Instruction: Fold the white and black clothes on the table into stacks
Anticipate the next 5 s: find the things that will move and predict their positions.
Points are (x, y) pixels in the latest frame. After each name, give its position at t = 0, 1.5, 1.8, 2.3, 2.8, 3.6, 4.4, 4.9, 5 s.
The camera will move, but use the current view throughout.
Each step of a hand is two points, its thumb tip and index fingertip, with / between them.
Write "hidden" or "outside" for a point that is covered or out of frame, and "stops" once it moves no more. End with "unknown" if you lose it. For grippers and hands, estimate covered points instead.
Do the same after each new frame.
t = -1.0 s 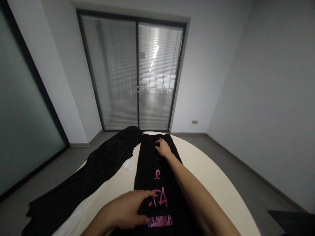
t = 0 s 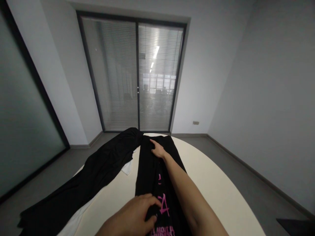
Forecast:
black T-shirt with pink lettering: (159, 180) (159, 178) (162, 181) (170, 181) (169, 185) (170, 189) (173, 203) (175, 198) (175, 198)
left hand: (155, 224)/(164, 209) (153, 230)/(166, 214) (155, 230)/(166, 216) (160, 215)/(168, 194) (160, 221)/(166, 200) outside/(162, 204) (151, 213)/(154, 211) (147, 191)/(149, 188) (147, 191)/(149, 188)
right hand: (152, 152)/(151, 141) (160, 141)/(159, 137) (173, 147)/(176, 147) (183, 149)/(185, 146) (165, 158)/(170, 155) (164, 165)/(166, 158) (177, 193)/(165, 189) outside outside

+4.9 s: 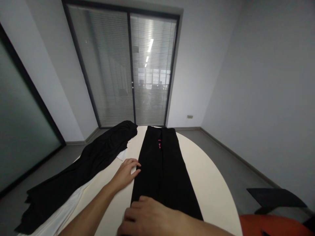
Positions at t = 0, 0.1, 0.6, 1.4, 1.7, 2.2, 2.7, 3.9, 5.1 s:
left hand: (139, 170)/(141, 167) (139, 170)/(141, 167) (138, 168)/(140, 165) (137, 167)/(140, 163) (138, 169)/(141, 164) (137, 177)/(138, 174) (144, 191)/(145, 187) (156, 206)/(163, 205) outside/(192, 232)
right hand: outside/(121, 233) outside/(124, 231) outside (159, 203)/(156, 192) (161, 211)/(155, 206) (163, 220)/(149, 217) outside outside/(159, 234) unknown

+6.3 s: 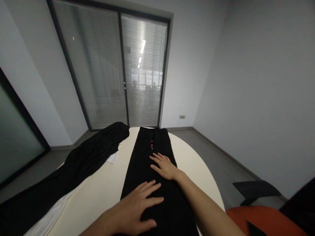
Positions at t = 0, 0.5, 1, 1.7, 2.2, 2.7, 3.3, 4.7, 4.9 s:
black T-shirt with pink lettering: (153, 174) (153, 170) (149, 162) (150, 162) (153, 169) (153, 173) stops
left hand: (151, 229)/(165, 200) (148, 207)/(160, 186) (151, 203)/(159, 184) (149, 206)/(159, 182) (146, 210)/(160, 186) (147, 226)/(149, 230) outside (136, 189)/(137, 190) (137, 189)/(137, 190)
right hand: (151, 166)/(149, 157) (151, 149)/(151, 144) (147, 137)/(148, 134) (146, 137)/(148, 134) (153, 158)/(156, 149) (156, 162)/(153, 158) (157, 169)/(153, 161) outside outside

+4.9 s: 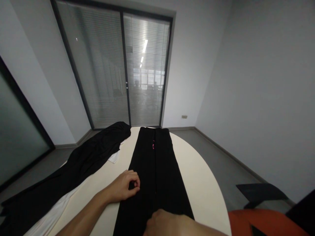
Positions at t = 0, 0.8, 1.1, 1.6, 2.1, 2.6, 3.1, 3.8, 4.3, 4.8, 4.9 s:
black T-shirt with pink lettering: (156, 173) (154, 165) (154, 165) (154, 164) (153, 170) (153, 170) (152, 175) (152, 172) (153, 166) stops
left hand: (137, 188)/(138, 190) (141, 172)/(142, 168) (140, 170)/(141, 165) (133, 172)/(133, 166) (134, 189)/(136, 183) (133, 181)/(128, 179) (131, 203)/(132, 188) (134, 170)/(133, 167) (135, 163)/(132, 152) (132, 170)/(128, 161) (133, 171)/(128, 162)
right hand: outside (159, 158)/(155, 163) (170, 176)/(160, 160) (166, 165)/(164, 160) (167, 174)/(164, 168) (171, 172)/(177, 168) (177, 186)/(179, 176) (174, 166)/(177, 165) (169, 156)/(171, 149) (172, 167)/(176, 169) (172, 168)/(175, 170)

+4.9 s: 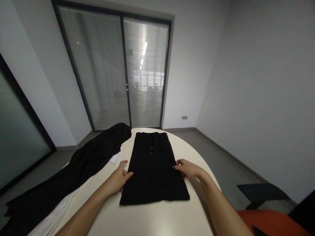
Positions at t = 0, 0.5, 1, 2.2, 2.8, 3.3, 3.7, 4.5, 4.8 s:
black T-shirt with pink lettering: (154, 167) (153, 173) (153, 180) (154, 171) (154, 161) (153, 162) (152, 173) (152, 185) (152, 180)
left hand: (134, 171)/(129, 162) (134, 188)/(132, 172) (131, 169)/(129, 170) (135, 143)/(135, 138) (139, 141)/(136, 134) (135, 160)/(129, 155) (130, 182)/(129, 172) (136, 152)/(134, 153) (133, 144)/(132, 144)
right hand: (172, 168)/(175, 170) (172, 179)/(171, 173) (171, 164)/(178, 168) (173, 146)/(173, 142) (166, 141)/(167, 133) (168, 160)/(172, 159) (174, 184)/(169, 167) (167, 151)/(168, 150) (167, 143)/(168, 142)

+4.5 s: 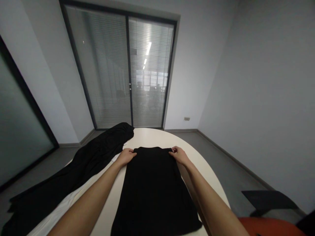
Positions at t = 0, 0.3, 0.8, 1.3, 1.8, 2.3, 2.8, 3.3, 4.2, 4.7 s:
black T-shirt with pink lettering: (155, 187) (154, 183) (153, 185) (152, 187) (151, 171) (151, 164) stops
left hand: (138, 153)/(136, 154) (136, 145)/(135, 145) (134, 150)/(132, 142) (131, 159)/(128, 153) (130, 152)/(128, 147) (130, 157)/(129, 152) (132, 174)/(130, 165) (130, 178)/(130, 160) (128, 178)/(128, 165) (138, 178)/(139, 163)
right hand: (170, 153)/(171, 152) (170, 145)/(171, 143) (168, 149)/(169, 143) (171, 158)/(175, 161) (169, 149)/(170, 151) (170, 153)/(172, 157) (175, 170)/(173, 157) (176, 174)/(171, 156) (173, 178)/(167, 167) (166, 172)/(163, 158)

